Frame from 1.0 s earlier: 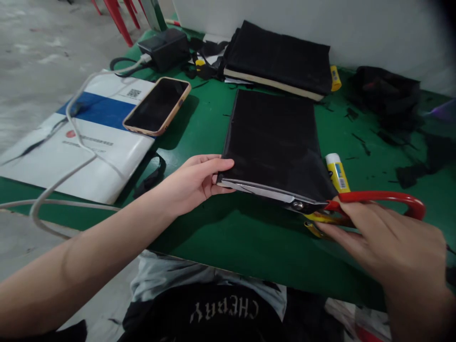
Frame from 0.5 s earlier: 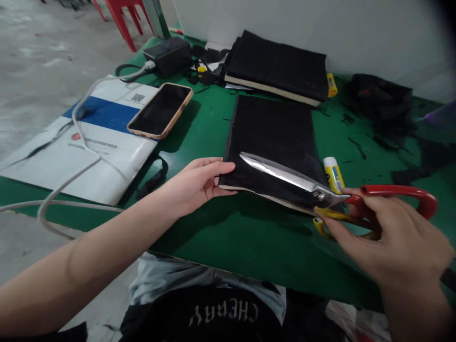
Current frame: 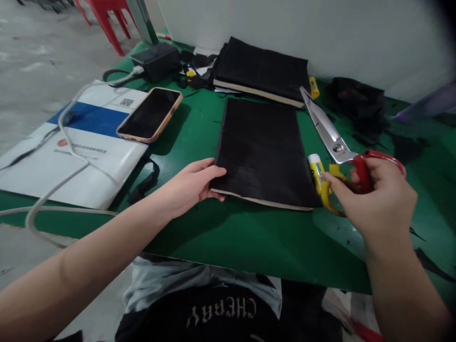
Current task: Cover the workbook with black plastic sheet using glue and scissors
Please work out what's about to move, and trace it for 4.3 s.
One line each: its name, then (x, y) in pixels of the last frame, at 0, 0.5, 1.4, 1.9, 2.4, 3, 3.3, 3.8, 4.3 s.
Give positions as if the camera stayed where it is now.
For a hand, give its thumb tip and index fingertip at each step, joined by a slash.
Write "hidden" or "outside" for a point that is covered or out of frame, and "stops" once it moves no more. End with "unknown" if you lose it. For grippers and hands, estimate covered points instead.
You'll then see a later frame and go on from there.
scissors with red and yellow handles: (346, 160) (352, 162) (352, 163) (355, 165) stops
workbook covered in black plastic sheet: (262, 152) (262, 154) (265, 151) (257, 151) (222, 149) (252, 156) stops
yellow glue stick with white cap: (318, 173) (318, 173) (318, 173) (318, 173) (318, 173) (365, 165) (367, 175) stops
left hand: (229, 171)/(232, 171) (226, 178)/(214, 178) (265, 189)/(273, 175) (232, 164)/(233, 159) (210, 179)/(220, 178) (260, 195)/(262, 198) (218, 241)/(235, 239) (140, 183)/(141, 162) (130, 174)/(136, 184)
right hand: (326, 178)/(351, 167) (341, 171)/(357, 174) (358, 162)/(364, 157) (298, 212)/(293, 187) (294, 209)/(286, 185) (323, 179)/(325, 184) (322, 177)/(324, 178) (288, 190)/(284, 173) (288, 190)/(284, 175)

